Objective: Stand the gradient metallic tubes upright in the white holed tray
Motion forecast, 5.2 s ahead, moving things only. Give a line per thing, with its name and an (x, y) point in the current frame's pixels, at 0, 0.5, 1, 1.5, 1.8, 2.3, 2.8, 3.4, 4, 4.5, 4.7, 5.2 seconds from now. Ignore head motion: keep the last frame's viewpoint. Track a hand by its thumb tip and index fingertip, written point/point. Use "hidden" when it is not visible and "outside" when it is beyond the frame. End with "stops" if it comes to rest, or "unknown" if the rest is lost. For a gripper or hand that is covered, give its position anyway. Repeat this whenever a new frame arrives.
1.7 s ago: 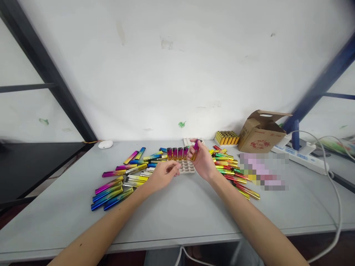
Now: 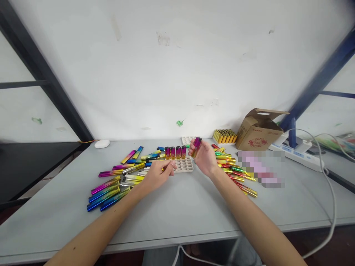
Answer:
magenta-gold gradient tube: (196, 147) (192, 149) (188, 152) stops
magenta-gold gradient tube: (128, 157) (128, 157) (128, 157) (128, 157) (129, 150) (154, 149) (156, 154) (156, 157) (158, 157) (157, 153) (163, 154) (166, 154)
left hand: (174, 163)/(174, 173) (170, 160)/(172, 169) (167, 159)/(167, 167) (133, 154)/(129, 158) (131, 151)/(128, 148) (153, 145)/(159, 148) (155, 145)/(162, 154) (158, 150)/(159, 156) (156, 148)/(161, 155) (160, 146)/(163, 151) (166, 152)/(167, 156) (165, 155)/(164, 151)
right hand: (200, 139)/(193, 142) (192, 145)/(194, 144) (189, 151)/(188, 149) (187, 154)/(190, 143) (188, 153)/(191, 141) (186, 157)/(190, 142) (185, 158)/(188, 145) (184, 157)/(186, 151) (184, 160)/(187, 150) (182, 166)/(186, 147) (182, 169)/(186, 147) (183, 169)/(186, 149)

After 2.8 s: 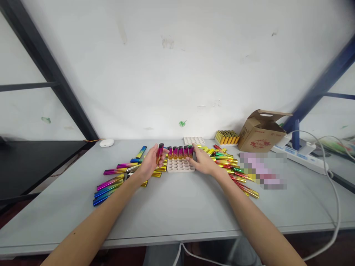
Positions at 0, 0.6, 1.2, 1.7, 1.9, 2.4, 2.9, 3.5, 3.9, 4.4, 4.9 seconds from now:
magenta-gold gradient tube: (160, 153) (159, 156) (161, 156) (161, 152) (166, 153) (169, 153) stops
magenta-gold gradient tube: (127, 166) (127, 166) (127, 166) (127, 166) (127, 166) (127, 166) (127, 166) (127, 166) (127, 166) (127, 166) (127, 157)
left hand: (159, 144)/(165, 153) (161, 150)/(162, 155) (160, 148)/(164, 154) (163, 146)/(166, 151) (169, 152)/(169, 155) (168, 155)/(166, 151) (170, 156)/(167, 150) (155, 151)/(155, 149) (153, 157)/(154, 156) (154, 156)/(154, 152) (148, 153)/(144, 148)
right hand: (187, 158)/(191, 145) (187, 157)/(188, 151) (186, 159)/(189, 150) (184, 165)/(189, 147) (184, 168)/(188, 147) (185, 169)/(188, 149) (184, 162)/(187, 150) (184, 167)/(188, 151) (186, 172)/(191, 159) stops

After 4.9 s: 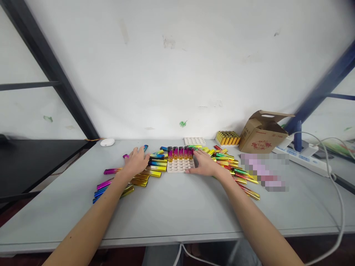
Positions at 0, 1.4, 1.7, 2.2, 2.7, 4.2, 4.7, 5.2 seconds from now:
magenta-gold gradient tube: (128, 157) (157, 150) (155, 150) (160, 155) (160, 156) (168, 152) (174, 154) (175, 155)
left hand: (149, 153)/(145, 147) (159, 144)/(162, 149) (160, 144)/(161, 150) (160, 149)/(161, 156) (161, 150)/(161, 156) (162, 146)/(166, 152) (172, 163)/(178, 156) (172, 163)/(175, 149)
right hand: (186, 172)/(191, 158) (185, 172)/(190, 156) (185, 172)/(190, 155) (185, 172)/(189, 155) (185, 172)/(190, 155) (182, 153)/(184, 151) (179, 158)/(178, 156) (183, 158)/(180, 152)

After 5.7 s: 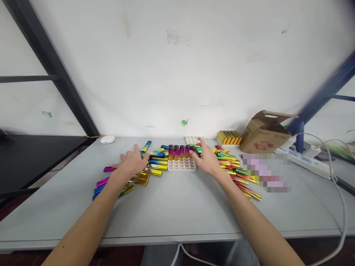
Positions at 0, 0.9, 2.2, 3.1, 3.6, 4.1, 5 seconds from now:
magenta-gold gradient tube: (111, 169) (133, 155) (159, 149) (162, 156) (162, 157) (164, 159) (180, 152)
left hand: (148, 153)/(135, 146) (133, 160)/(133, 156) (157, 140)/(165, 143) (164, 147)/(164, 157) (163, 151)/(164, 156) (165, 149)/(167, 158) (165, 144)/(177, 155)
right hand: (191, 151)/(197, 138) (188, 157)/(193, 147) (188, 156)/(192, 153) (188, 156)/(192, 155) (188, 156)/(191, 154) (190, 152)/(194, 141) (187, 150)/(187, 147)

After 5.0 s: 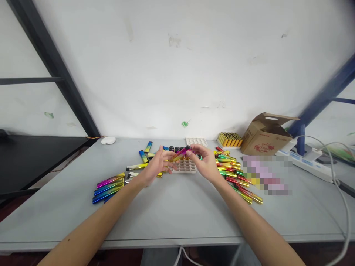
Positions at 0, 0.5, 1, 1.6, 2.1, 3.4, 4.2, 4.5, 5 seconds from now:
magenta-gold gradient tube: (110, 180) (110, 180) (110, 180) (111, 175) (106, 180) (127, 159) (133, 144) (159, 148) (177, 159)
left hand: (166, 145)/(178, 157) (162, 153)/(162, 156) (161, 162)/(152, 154) (154, 158)/(146, 155) (145, 147)/(135, 146) (147, 155)/(149, 151) (134, 147)/(134, 143) (163, 149)/(159, 148) (177, 161)/(176, 160)
right hand: (188, 152)/(188, 149) (186, 155)/(186, 154) (186, 156)/(185, 152) (186, 155)/(182, 148) (187, 155)/(185, 151) (188, 157)/(183, 152) (187, 157)/(183, 151) (183, 161)/(179, 154) (181, 157)/(181, 157)

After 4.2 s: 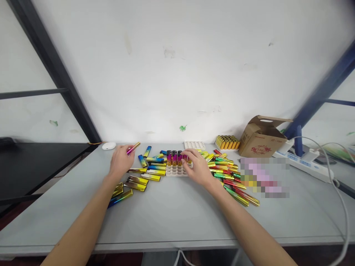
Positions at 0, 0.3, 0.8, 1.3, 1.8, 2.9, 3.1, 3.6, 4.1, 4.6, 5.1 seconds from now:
magenta-gold gradient tube: (133, 149) (156, 153) (173, 162) (183, 163) (197, 157) (191, 161) (190, 160) (192, 160) (193, 158) (189, 159) (184, 158)
left hand: (134, 151)/(134, 148) (160, 153)/(157, 152) (174, 164)/(173, 164) (181, 175)/(184, 177) (178, 171)/(181, 173) (173, 163)/(175, 170) (174, 164)/(176, 171) (174, 165)/(176, 172) (173, 161)/(174, 169) (165, 154)/(169, 163) (155, 147)/(158, 156)
right hand: (184, 160)/(180, 155) (180, 164)/(176, 158) (177, 161)/(178, 160) (178, 161)/(171, 165) (204, 142)/(200, 160) (190, 149)/(193, 166) (189, 149)/(192, 165) (193, 147)/(193, 165) (198, 145)/(191, 159) (189, 150)/(187, 153) (185, 157)/(186, 156)

